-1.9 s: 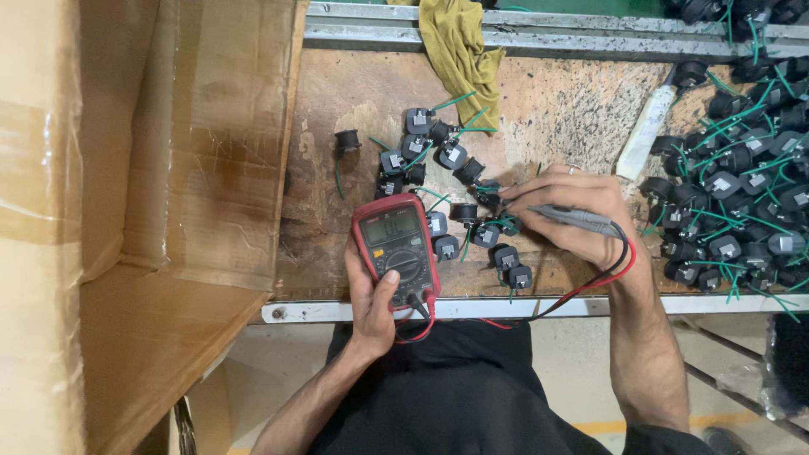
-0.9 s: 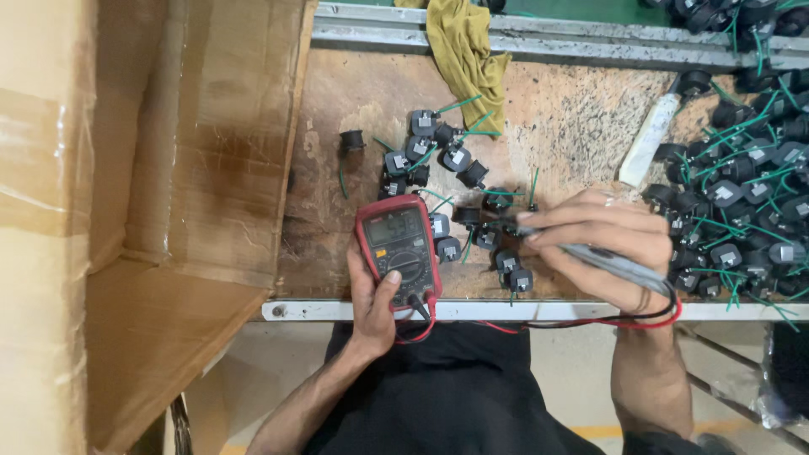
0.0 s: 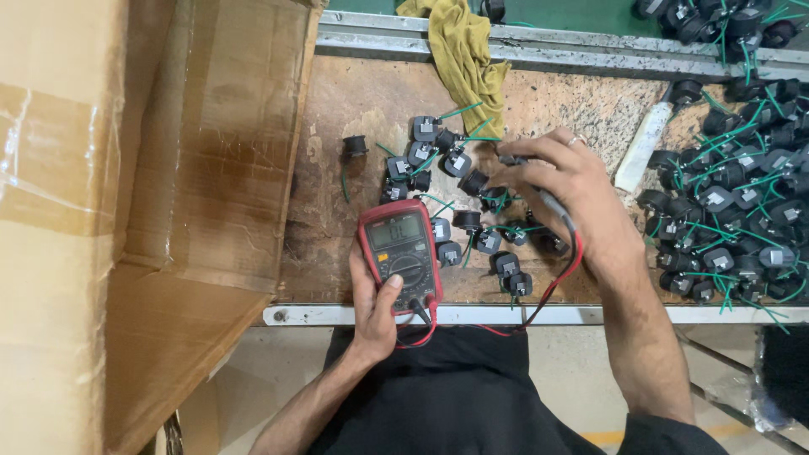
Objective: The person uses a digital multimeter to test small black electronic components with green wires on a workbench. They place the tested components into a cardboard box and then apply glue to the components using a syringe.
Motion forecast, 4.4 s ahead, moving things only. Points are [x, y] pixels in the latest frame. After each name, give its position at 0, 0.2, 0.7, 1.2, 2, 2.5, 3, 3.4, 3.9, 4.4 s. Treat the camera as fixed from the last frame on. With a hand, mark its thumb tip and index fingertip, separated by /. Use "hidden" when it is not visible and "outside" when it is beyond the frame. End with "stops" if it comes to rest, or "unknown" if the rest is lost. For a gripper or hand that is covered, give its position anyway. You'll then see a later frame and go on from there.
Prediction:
pair of grey test probes with leads: [551, 203] [520, 217] [493, 170] [623, 175] [540, 202] [541, 197] [539, 200] [541, 206] [511, 190] [509, 188]
black component with green wire: [473, 182] [476, 185] [478, 175] [481, 169] [482, 169] [483, 170] [484, 170] [483, 171] hidden hidden
right hand: [517, 194]/[496, 178] [521, 215]/[490, 176] [511, 181]/[493, 160] [578, 162]/[585, 153] [503, 177]/[511, 167] [502, 175]/[510, 167] [500, 177]/[509, 168] [499, 179]/[506, 169] [473, 167]/[480, 161] [472, 168]/[477, 159]

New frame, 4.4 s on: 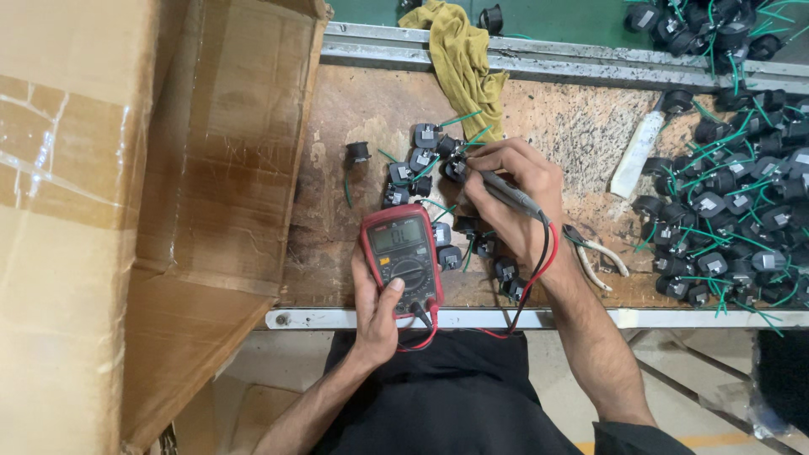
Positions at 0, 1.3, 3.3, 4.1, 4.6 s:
red digital multimeter: [402, 260] [401, 259] outside [572, 35] [566, 31]
pair of grey test probes with leads: [508, 193] [510, 193] outside [786, 0] [786, 0]
left hand: [399, 281]/[375, 231] [398, 271]/[377, 230] [511, 337]/[512, 278] [435, 312]/[439, 288] [440, 309]/[445, 292]
right hand: [472, 174]/[477, 165] [473, 172]/[479, 164] outside [726, 29]/outside [562, 44]/[578, 33]

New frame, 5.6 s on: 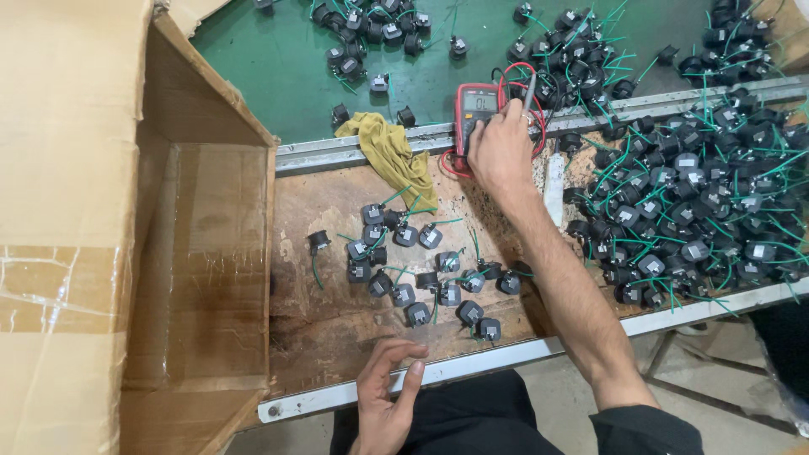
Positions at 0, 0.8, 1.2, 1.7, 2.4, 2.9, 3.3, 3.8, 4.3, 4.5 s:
black component with green wire: [508, 282] [508, 282] [508, 282] [508, 282] [467, 298] [465, 320] [466, 326] [463, 334] [484, 328] [478, 318]
black component with green wire: [489, 329] [489, 329] [432, 314] stops
black component with green wire: [469, 312] [469, 312] [428, 294] stops
black component with green wire: [430, 236] [430, 236] [423, 231] [415, 225] stops
black component with green wire: [447, 262] [447, 262] [422, 254] [414, 255] hidden hidden hidden hidden hidden hidden
black component with green wire: [449, 293] [449, 293] [414, 276] [409, 278] hidden hidden hidden hidden hidden hidden
black component with green wire: [471, 281] [471, 281] [437, 275] [432, 275] hidden hidden hidden hidden hidden hidden
black component with green wire: [490, 269] [490, 269] [445, 257] stops
black component with green wire: [426, 281] [426, 281] [393, 270] [391, 267] hidden hidden hidden hidden hidden hidden
left hand: [420, 365]/[423, 353] [429, 363]/[397, 314] [434, 349]/[384, 294] [414, 331]/[389, 287] [414, 347]/[403, 320] [455, 341]/[453, 308] [441, 336]/[443, 307] [441, 328]/[441, 318] [384, 333]/[383, 325] [404, 348]/[400, 334]
right hand: [470, 109]/[493, 108] [535, 344]/[539, 260] [434, 334]/[453, 251] [450, 297]/[459, 261] [470, 323]/[473, 279] [470, 341]/[466, 299] [462, 349]/[461, 310] [455, 352]/[454, 311] [478, 355]/[480, 314] [490, 337]/[484, 308]

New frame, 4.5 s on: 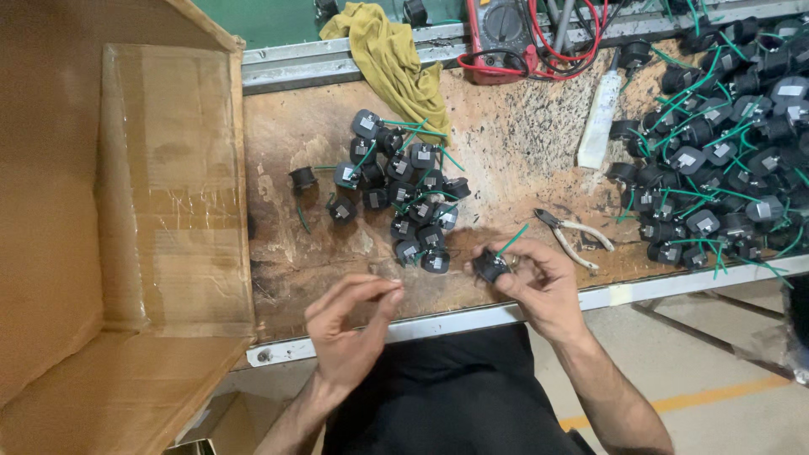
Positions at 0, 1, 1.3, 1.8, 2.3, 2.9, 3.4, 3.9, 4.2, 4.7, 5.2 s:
white glue tube: [598, 119] [616, 150] [578, 302] [552, 314] [550, 316] [556, 164] stops
black component with green wire: [489, 265] [446, 279] [445, 279] [446, 282] [444, 282] [481, 305] hidden hidden hidden hidden hidden
black component with green wire: [435, 260] [435, 260] [435, 260] [435, 260] [435, 260] [435, 260] [435, 260] [443, 267] [454, 287] [457, 292] [456, 296]
left hand: [404, 294]/[399, 281] [454, 297]/[433, 270] [454, 296]/[431, 269] [455, 300]/[434, 274] [452, 298]/[431, 276] [475, 322]/[475, 290] [413, 296]/[410, 285] [420, 292]/[415, 278] [456, 307]/[443, 263] [455, 307]/[453, 275] [449, 303]/[447, 281]
right hand: [500, 285]/[496, 252] [596, 161]/[621, 143] [564, 310]/[576, 271] [533, 315]/[547, 286] [531, 312]/[544, 289] [515, 281]/[513, 273] [540, 247]/[548, 225] [451, 284]/[449, 254] [473, 297]/[463, 274] [467, 312]/[464, 276] [471, 313]/[464, 273]

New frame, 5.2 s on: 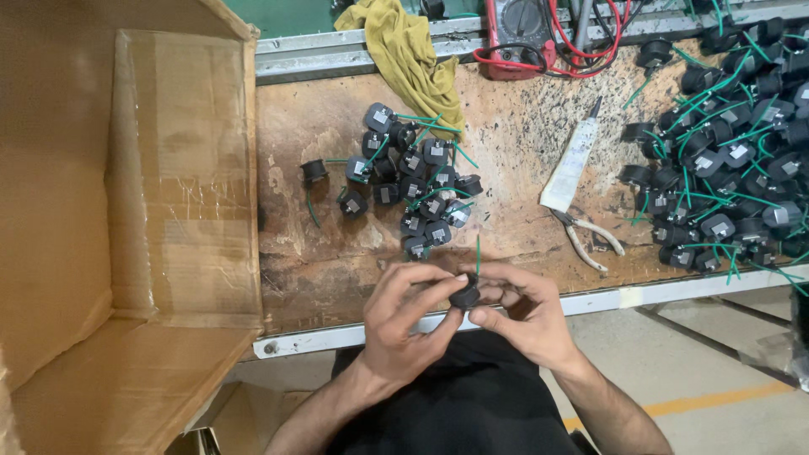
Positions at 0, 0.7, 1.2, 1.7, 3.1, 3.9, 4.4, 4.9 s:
black component with green wire: [465, 294] [488, 283] [504, 275] [505, 291] [514, 296] stops
black component with green wire: [437, 233] [438, 233] [461, 272] [467, 298] [476, 281] [497, 289] [503, 294] [503, 287]
black component with green wire: [416, 248] [416, 248] [416, 248] [416, 248] [416, 248] [443, 281] [468, 296] [462, 292]
left hand: [457, 302]/[456, 279] [414, 280]/[401, 259] [440, 298]/[428, 274] [464, 317]/[465, 275] [414, 292]/[392, 269] [419, 275]/[422, 269] [462, 313]/[460, 275] [461, 307]/[450, 272]
right hand: [478, 311]/[472, 271] [449, 260]/[435, 227] [461, 288]/[463, 256] [478, 311]/[474, 281] [486, 303]/[483, 270] [458, 315]/[471, 283] [465, 309]/[473, 278] [462, 302]/[486, 268]

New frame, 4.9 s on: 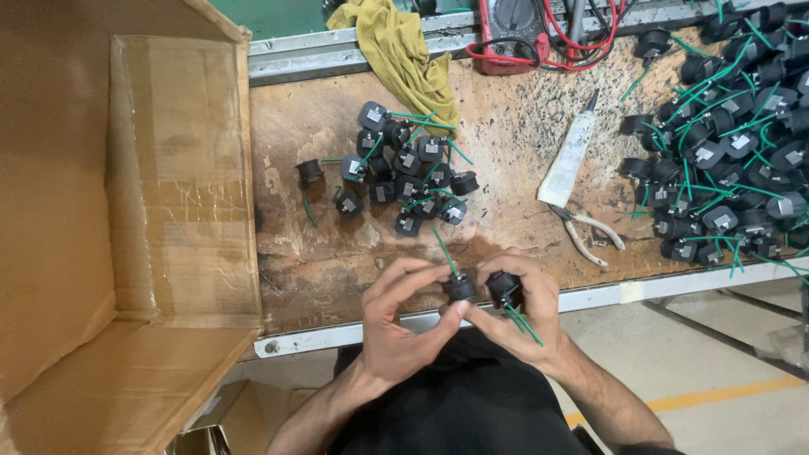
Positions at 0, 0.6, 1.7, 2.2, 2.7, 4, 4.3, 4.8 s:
black component with green wire: [460, 289] [481, 275] [475, 295] [474, 291] [493, 290] [495, 281] hidden hidden
black component with green wire: [407, 224] [407, 224] [407, 224] [407, 224] [412, 228] [456, 289] [466, 296] [465, 300]
left hand: [459, 305]/[448, 270] [476, 310]/[464, 250] [477, 308]/[474, 271] [468, 314]/[476, 271] [407, 246]/[396, 207] [454, 303]/[455, 264] [478, 322]/[466, 269] [474, 321]/[457, 275]
right hand: [461, 299]/[484, 265] [504, 288]/[474, 263] [497, 288]/[464, 286] [475, 308]/[461, 294] [508, 304]/[474, 299] [465, 298]/[465, 274] [485, 285]/[466, 281] [493, 304]/[470, 288]

